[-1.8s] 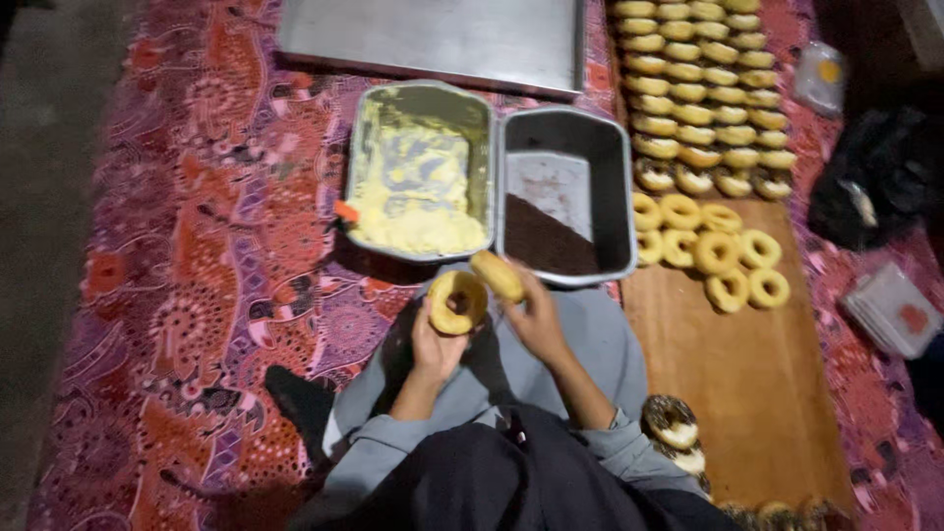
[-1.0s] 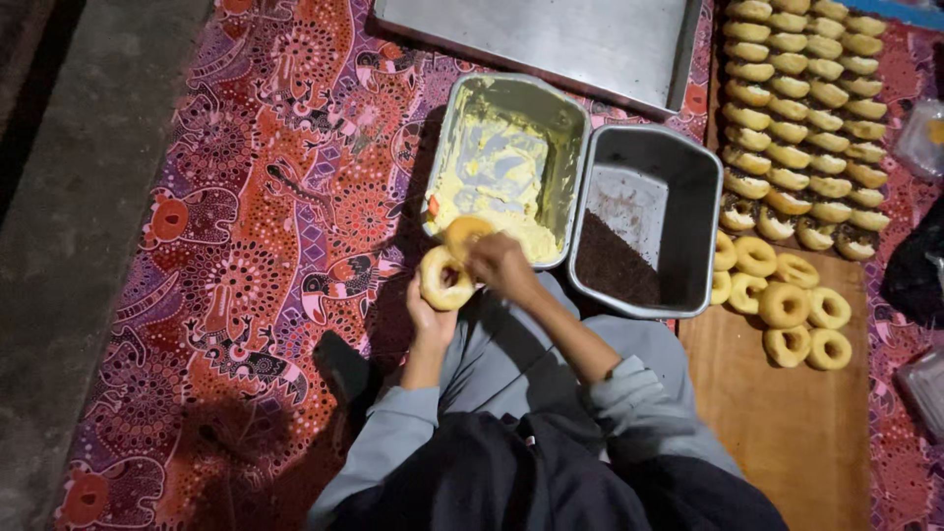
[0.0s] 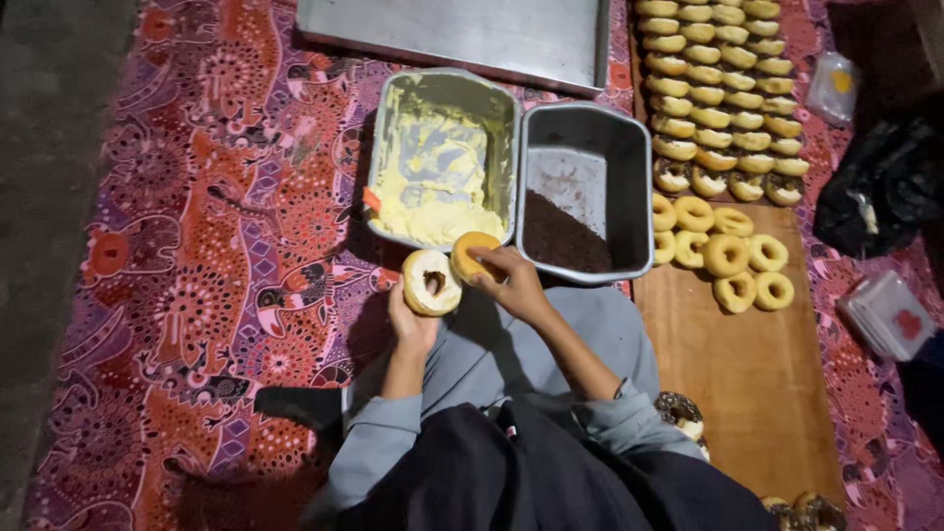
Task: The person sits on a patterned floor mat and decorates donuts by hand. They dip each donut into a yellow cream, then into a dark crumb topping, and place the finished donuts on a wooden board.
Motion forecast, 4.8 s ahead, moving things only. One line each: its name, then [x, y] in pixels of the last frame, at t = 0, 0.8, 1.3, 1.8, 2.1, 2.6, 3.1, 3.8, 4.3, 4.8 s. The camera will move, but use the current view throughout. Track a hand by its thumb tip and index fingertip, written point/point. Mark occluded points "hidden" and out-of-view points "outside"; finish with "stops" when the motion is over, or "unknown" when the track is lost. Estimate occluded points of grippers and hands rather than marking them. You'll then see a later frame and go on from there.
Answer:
ring donut: [475, 257] [565, 212] [572, 238] [704, 366] [672, 383] [678, 392] stops
ring donut: [432, 282] [472, 277] [504, 297] [495, 294] [497, 293] [517, 329] [555, 239] [684, 325] [672, 361] [672, 361]
left hand: [399, 276]/[420, 260] [442, 268]/[459, 256] [476, 285]/[495, 279] [467, 281]/[488, 275] [469, 284]/[495, 275] [507, 299]/[516, 294] [498, 279]/[520, 278] [489, 283]/[516, 276] stops
right hand: [470, 286]/[469, 255] [564, 227]/[566, 209] [580, 241]/[571, 230] [724, 382]/[728, 371] [692, 398]/[703, 385] [552, 315]/[535, 306] [556, 251]/[552, 240] [705, 346]/[710, 331] [695, 384]/[723, 372] [655, 410]/[711, 379]

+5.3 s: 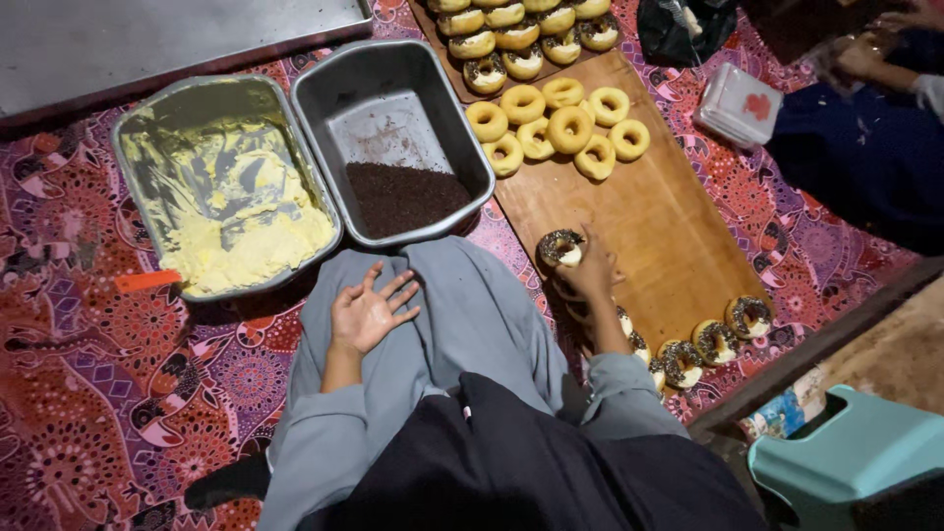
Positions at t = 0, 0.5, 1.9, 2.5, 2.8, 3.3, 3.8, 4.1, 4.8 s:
ring donut: [485, 122] [485, 122] [393, 292] [314, 339] [252, 256] [219, 302] [221, 304] [256, 289] [365, 278]
ring donut: [501, 155] [501, 155] [396, 321] [306, 321] [292, 315] [286, 315] [282, 309] [302, 296] [352, 262]
left hand: [356, 287]/[379, 264] [348, 277]/[375, 264] [360, 293]/[392, 275] [277, 331]/[269, 317] [231, 337]/[255, 304] [247, 325]/[253, 296] [226, 317]/[247, 287] [242, 303]/[265, 272] [337, 306]/[324, 268]
right hand: [553, 270]/[584, 224] [555, 280]/[583, 233] [409, 321]/[411, 286] [313, 335]/[315, 316] [272, 272]/[259, 249] [268, 315]/[244, 309] [268, 311]/[242, 303] [305, 308]/[267, 287] [380, 257]/[377, 251]

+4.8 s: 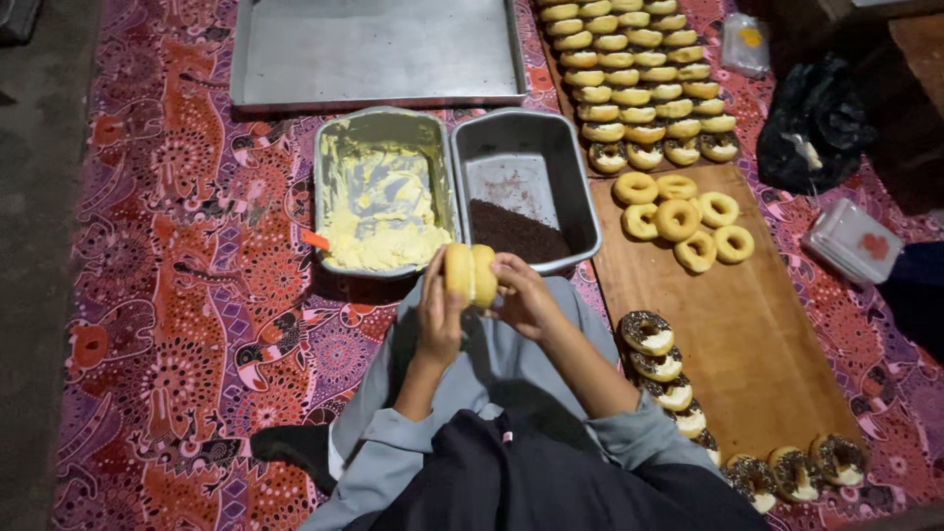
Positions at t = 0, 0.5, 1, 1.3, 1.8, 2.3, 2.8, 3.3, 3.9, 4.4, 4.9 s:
ring donut: [482, 276] [470, 268] [482, 261] [467, 264] [504, 231] [558, 232] [636, 289] [625, 298] stops
ring donut: [459, 276] [437, 285] [448, 278] [439, 272] [475, 296] [468, 296] [466, 291] [474, 313] [515, 234] [596, 256] [624, 274]
left hand: [453, 290]/[450, 261] [412, 288]/[437, 269] [423, 277]/[448, 259] [420, 265]/[444, 251] [446, 282]/[470, 276] [442, 283]/[469, 280] [440, 276]/[470, 272] [463, 284]/[491, 293] [453, 266]/[482, 272] stops
right hand: [496, 267]/[492, 264] [471, 307]/[471, 276] [483, 290]/[487, 263] [471, 314]/[465, 268] [499, 238]/[498, 225] [586, 238]/[567, 224] [652, 297]/[660, 285] [544, 282]/[527, 279] [510, 247]/[510, 237] [624, 261]/[615, 248] [637, 282]/[645, 276]

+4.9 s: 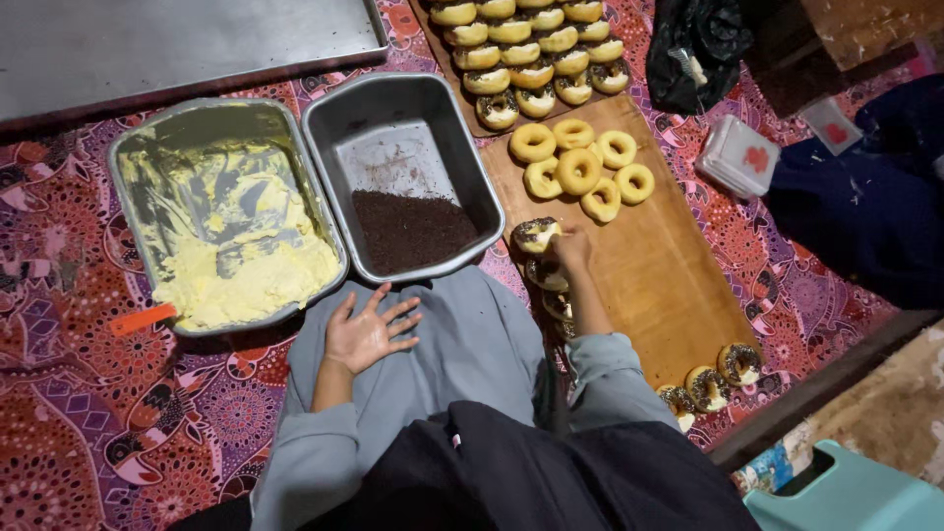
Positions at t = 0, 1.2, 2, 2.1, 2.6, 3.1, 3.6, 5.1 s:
ring donut: [533, 143] [533, 143] [534, 137] [541, 148] [405, 245] [253, 266] [260, 269] [334, 355]
ring donut: [578, 171] [578, 171] [554, 154] [551, 152] [355, 319] [272, 351] [270, 335] [333, 315]
left hand: [351, 293]/[389, 287] [348, 289]/[387, 283] [351, 292]/[393, 288] [350, 292]/[393, 288] [322, 313]/[345, 285] [222, 372]/[249, 339] [224, 358]/[246, 329] [300, 314]/[331, 289]
right hand: [550, 239]/[556, 229] [531, 258]/[557, 212] [536, 143]/[561, 139] [548, 149]/[567, 155] [401, 265]/[412, 234] [265, 267]/[250, 257] [267, 273]/[257, 257] [370, 360]/[348, 327]

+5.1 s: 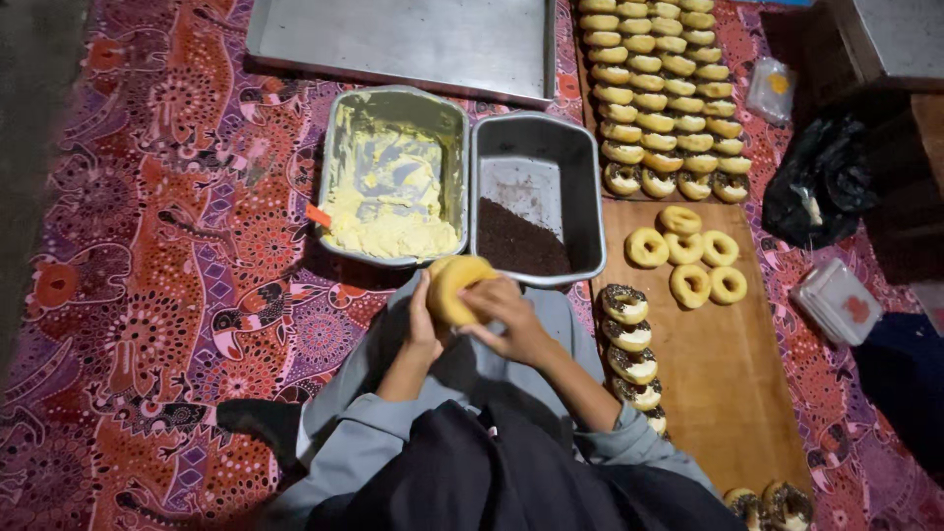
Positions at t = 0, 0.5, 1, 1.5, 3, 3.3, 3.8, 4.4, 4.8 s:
ring donut: [466, 289] [498, 240] [526, 244] [652, 275] [629, 280] stops
ring donut: [441, 286] [447, 285] [474, 301] [477, 301] [523, 250] [614, 255] [628, 249] stops
ring donut: [646, 248] [646, 248] [646, 248] [646, 248] [646, 248] [646, 248] [646, 248] [679, 254] [700, 265]
left hand: [419, 273]/[448, 266] [414, 275]/[443, 269] [442, 288]/[478, 289] [440, 285]/[480, 288] [470, 271]/[501, 291] [467, 272]/[502, 291] stops
right hand: [469, 323]/[466, 287] [508, 267]/[502, 234] [531, 247]/[527, 242] [671, 288]/[669, 280] [527, 259]/[530, 253] [639, 272]/[629, 264] [635, 268]/[645, 259] [686, 257]/[706, 269] [708, 269]/[726, 269]

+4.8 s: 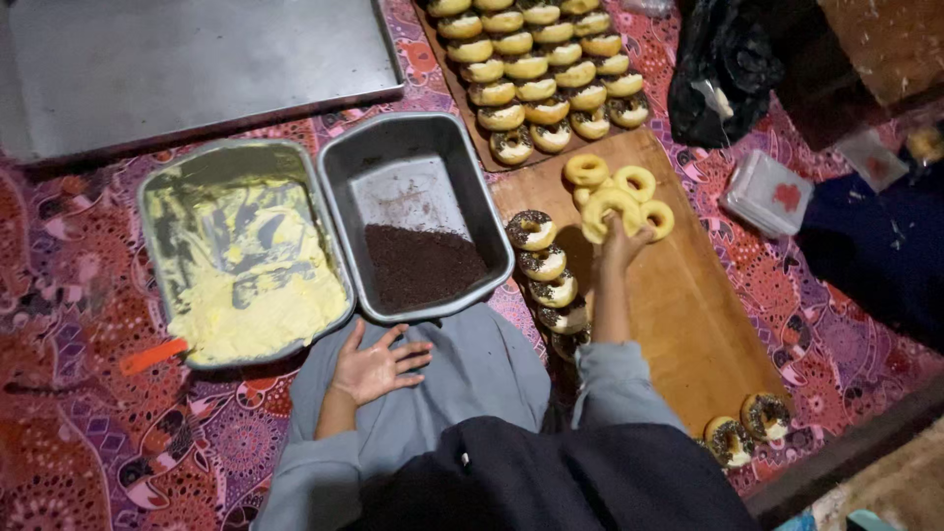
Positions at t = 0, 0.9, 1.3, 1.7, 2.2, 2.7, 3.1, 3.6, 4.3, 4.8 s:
ring donut: [608, 214] [279, 294] [245, 325] [247, 373] [258, 385] [349, 336] [359, 308] [436, 233] [539, 231] [520, 193]
ring donut: [605, 226] [286, 374] [281, 365] [284, 373] [292, 373] [330, 358] [357, 342] [385, 342] [402, 347] [404, 351]
left hand: [358, 316]/[407, 326] [236, 393]/[263, 360] [240, 380]/[256, 351] [250, 374]/[271, 346] [259, 375]/[278, 344] [299, 378]/[317, 342] [320, 354]/[342, 323] [347, 344]/[372, 325] [370, 340]/[393, 333] [375, 335]/[414, 327]
right hand: [616, 216]/[635, 208] [289, 306]/[277, 288] [274, 343]/[252, 332] [283, 381]/[259, 365] [288, 391]/[268, 370] [357, 360]/[344, 326] [354, 326]/[350, 290] [439, 225]/[442, 219] [567, 237]/[559, 222] [537, 199]/[546, 188]

